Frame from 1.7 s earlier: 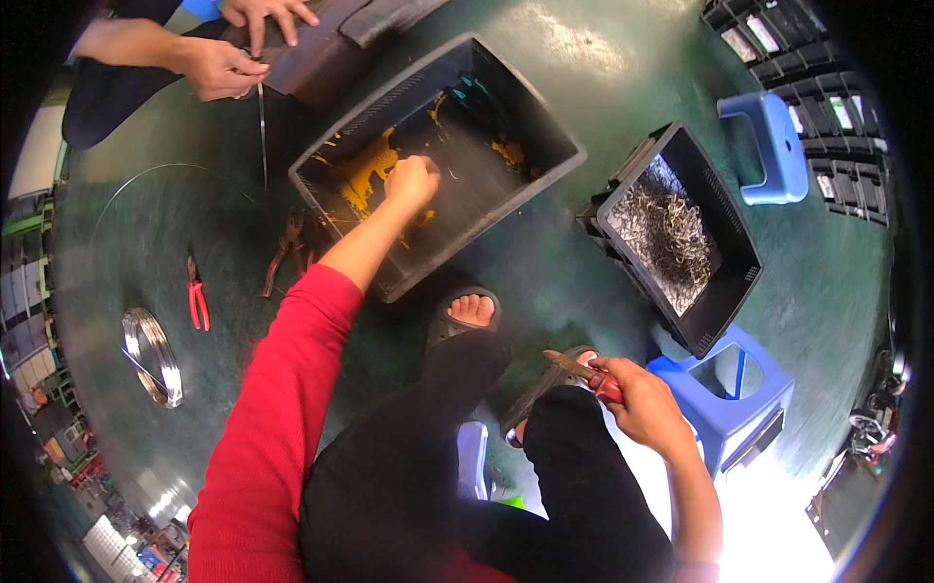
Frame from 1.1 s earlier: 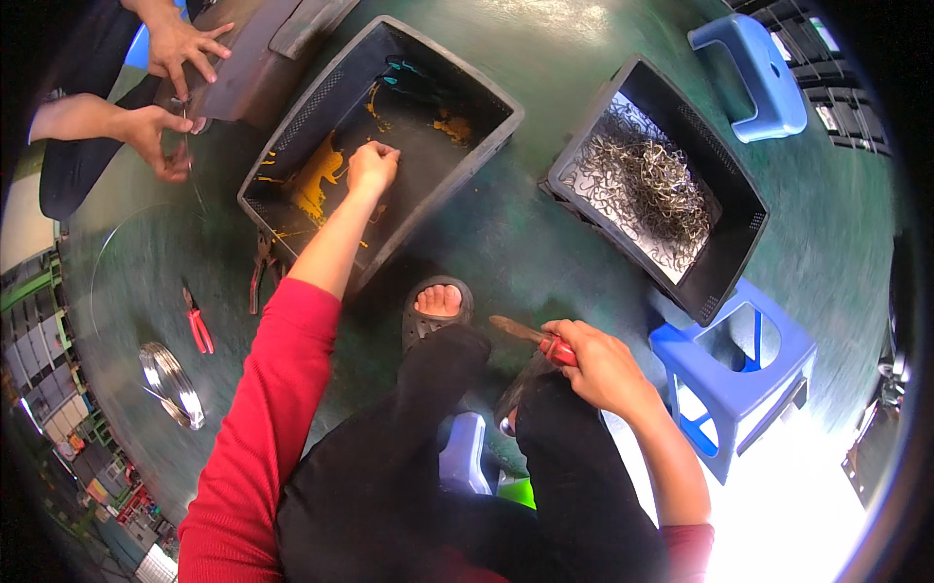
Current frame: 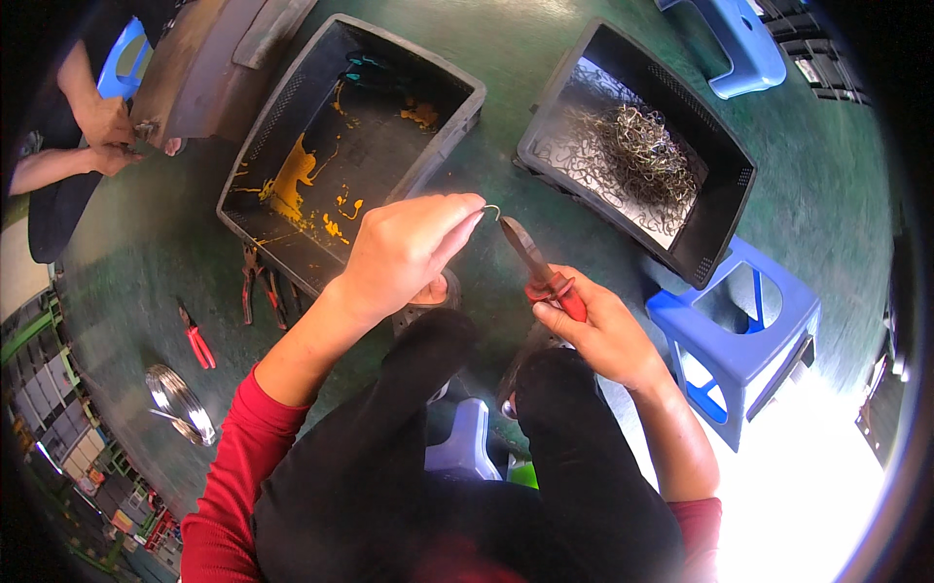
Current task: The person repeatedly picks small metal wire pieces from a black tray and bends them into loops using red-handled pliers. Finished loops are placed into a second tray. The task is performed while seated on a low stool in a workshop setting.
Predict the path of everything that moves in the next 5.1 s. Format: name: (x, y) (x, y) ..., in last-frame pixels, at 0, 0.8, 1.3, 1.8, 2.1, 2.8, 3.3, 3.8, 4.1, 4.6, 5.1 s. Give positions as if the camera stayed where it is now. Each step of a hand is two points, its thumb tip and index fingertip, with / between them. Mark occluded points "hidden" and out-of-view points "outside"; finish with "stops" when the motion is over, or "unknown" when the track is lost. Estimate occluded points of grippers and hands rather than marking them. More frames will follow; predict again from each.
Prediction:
rusty red-handled pliers: (549, 278) (555, 283) (559, 278) (565, 283) (562, 284) (560, 295) (568, 301) (570, 304) (568, 305) (570, 300) (573, 295)
small metal wire hook: (487, 207) (490, 220) (489, 225) (493, 230) (495, 233) (499, 242) (510, 249) (515, 255) (515, 258) (518, 254) (522, 248)
left hand: (473, 219)/(478, 203) (468, 226)/(447, 269) (471, 220)/(446, 278) (474, 220)/(454, 259) (478, 235)/(490, 227) (483, 245)/(501, 242) (493, 260)/(516, 252) (497, 256)/(524, 253) (498, 256)/(524, 257) (501, 257)/(519, 252) (505, 259)/(519, 257)
right hand: (535, 309)/(536, 275) (541, 309)/(544, 297) (571, 305)/(573, 260) (567, 308)/(573, 276) (557, 305)/(564, 281) (546, 322)/(546, 309) (547, 314)/(563, 322) (554, 325)/(544, 323) (550, 322)/(543, 332) (546, 312)/(562, 331) (547, 303)/(555, 317)

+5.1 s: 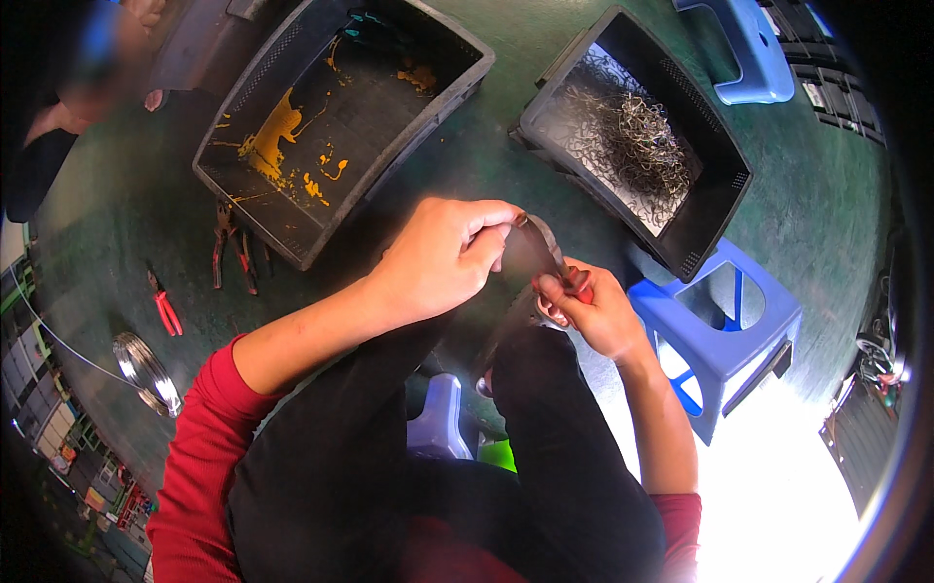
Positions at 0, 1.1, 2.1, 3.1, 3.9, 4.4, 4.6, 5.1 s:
small metal wire hook: (517, 222) (512, 194) (509, 198) (502, 202) (508, 217) (505, 225) (508, 228) (511, 234)
left hand: (501, 230)/(514, 229) (508, 204)/(512, 208) (465, 167)/(495, 180) (491, 200)/(476, 249) (493, 219)/(500, 217) (496, 223)/(501, 228) (496, 226)/(505, 231) (499, 242)/(515, 244)
right hand: (537, 281)/(543, 296) (551, 280)/(549, 280) (545, 290)/(544, 296) (570, 286)/(586, 257) (547, 297)/(552, 292) (544, 300)/(555, 298) stops

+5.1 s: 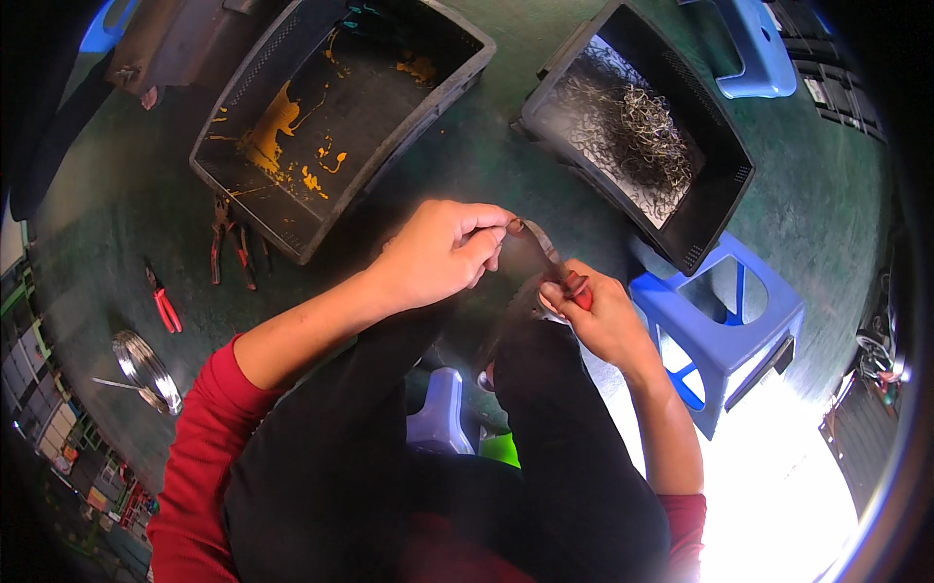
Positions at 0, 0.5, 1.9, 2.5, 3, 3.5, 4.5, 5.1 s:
rusty red-handled pliers: (563, 274) (571, 268) (565, 262) (566, 263) (572, 290) (565, 307) (561, 280) (556, 284)
small metal wire hook: (512, 226) (516, 219) (513, 203) (505, 200) (499, 228) (495, 259) (495, 234) (483, 230)
left hand: (500, 234)/(517, 236) (510, 232)/(528, 228) (485, 215)/(485, 206) (485, 213)/(482, 205) (465, 221)/(480, 207) (468, 245)/(484, 234) (496, 205)/(509, 204) (496, 204)/(500, 209)
right hand: (542, 288)/(558, 293) (549, 282)/(557, 279) (548, 279)/(559, 266) (545, 279)/(555, 269) (557, 314)/(554, 312) (553, 339)/(551, 322) (563, 312)/(578, 274) (559, 307)/(575, 262)

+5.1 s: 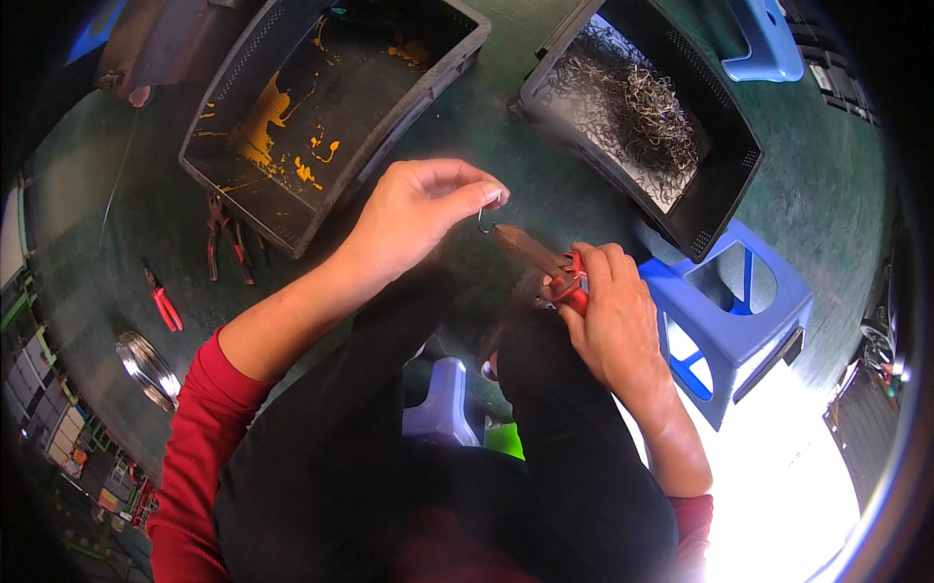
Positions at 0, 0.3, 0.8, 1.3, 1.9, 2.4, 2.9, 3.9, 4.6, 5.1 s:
rusty red-handled pliers: (560, 273) (560, 273) (560, 272) (556, 278) (555, 288) (557, 288) (566, 286) (562, 257) (570, 247) (569, 246)
small metal wire hook: (482, 217) (481, 217) (483, 218) (505, 211) (507, 213) (509, 211) (525, 202) (519, 179) (494, 218) (521, 195)
left hand: (494, 190)/(500, 195) (493, 194)/(498, 199) (494, 197)/(500, 199) (502, 210)/(527, 204) (504, 204)/(536, 202) (504, 200)/(535, 198) (505, 197)/(515, 189) (493, 195)/(488, 191) (445, 224)/(481, 201) (485, 194)/(491, 172)
right hand: (563, 296)/(579, 249) (561, 296)/(578, 251) (558, 298)/(576, 255) (546, 298)/(571, 281) (532, 307)/(545, 305) (535, 309)/(543, 317) (584, 306)/(536, 342) (545, 286)/(551, 269) (585, 276)/(594, 213) (558, 275)/(571, 252)

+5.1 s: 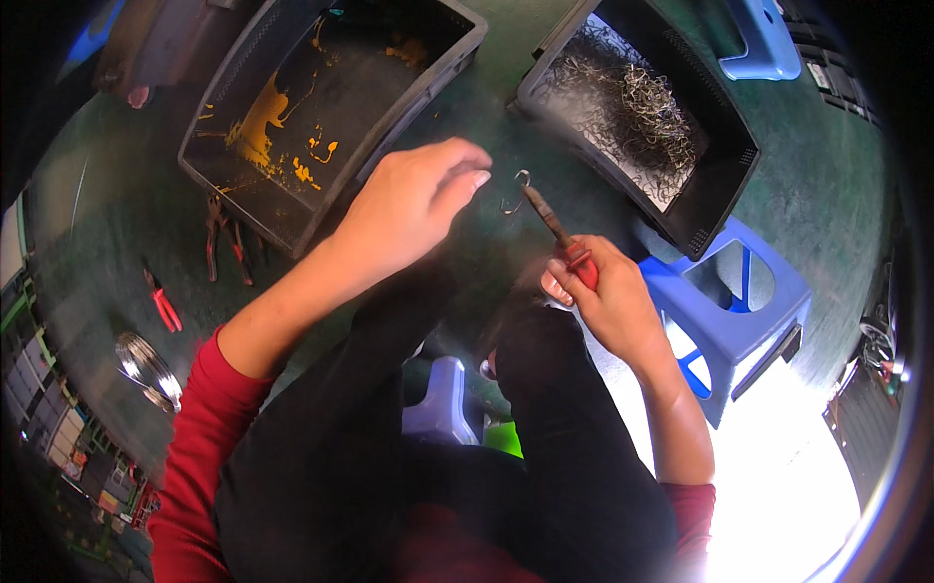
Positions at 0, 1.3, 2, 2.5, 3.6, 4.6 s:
rusty red-handled pliers: (566, 245) (567, 243) (565, 240) (588, 219) (639, 205) (561, 249)
small metal wire hook: (518, 194) (519, 189) (510, 197) (547, 156) hidden hidden
small metal wire hook: hidden hidden hidden hidden (350, 61) (481, 159)
left hand: (482, 193)/(488, 172) (499, 187)/(501, 234) (490, 189)/(489, 245) (454, 147)/(484, 196) (342, 63)/(347, 66) (466, 163)/(485, 158)
right hand: (556, 273)/(568, 250) (549, 261)/(565, 252) (563, 267)/(575, 234) (569, 234)/(568, 235) (636, 194)/(600, 194) (539, 280)/(537, 251)

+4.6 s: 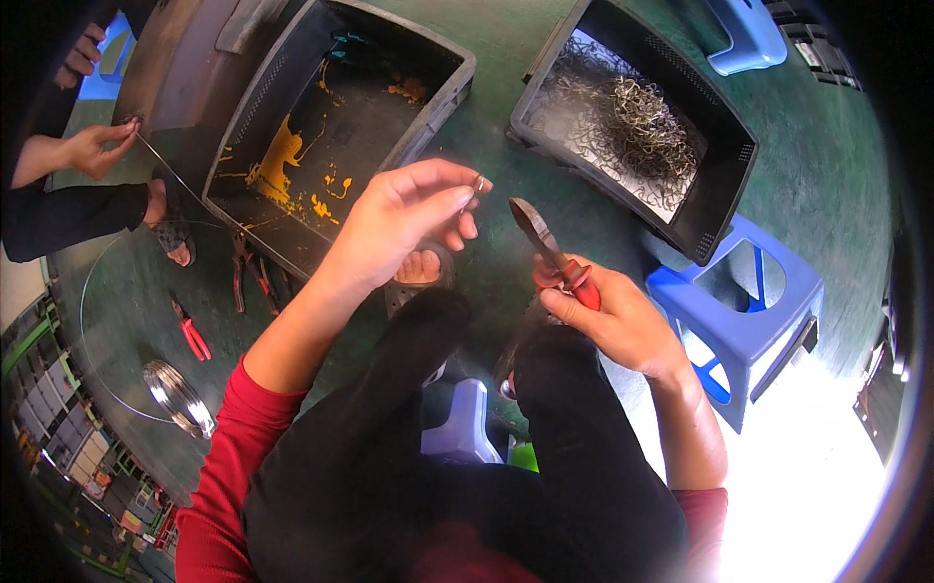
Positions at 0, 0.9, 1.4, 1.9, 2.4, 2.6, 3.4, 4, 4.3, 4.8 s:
rusty red-handled pliers: (563, 267) (563, 276) (566, 272) (565, 273) (567, 266) (574, 275) (543, 305) (575, 273) (575, 281) (575, 299)
small metal wire hook: (479, 188) (498, 213) (509, 221) (510, 224) (515, 213) (491, 203) (502, 203) (516, 219) (518, 228) (520, 239)
left hand: (465, 193)/(483, 187) (480, 219)/(497, 212) (492, 232)/(515, 229) (496, 234)/(515, 234) (501, 221)/(519, 219) (488, 200)/(504, 195) (489, 207)/(514, 188) (495, 217)/(513, 212) (505, 231)/(523, 230) (498, 237)/(523, 237)
right hand: (543, 298)/(542, 271) (546, 302)/(547, 287) (546, 290)/(559, 293) (542, 286)/(566, 292) (543, 281)/(555, 273) (551, 289)/(541, 290) (547, 304)/(495, 338) (564, 292)/(577, 281) (556, 305)/(560, 297) (558, 323)/(550, 317)

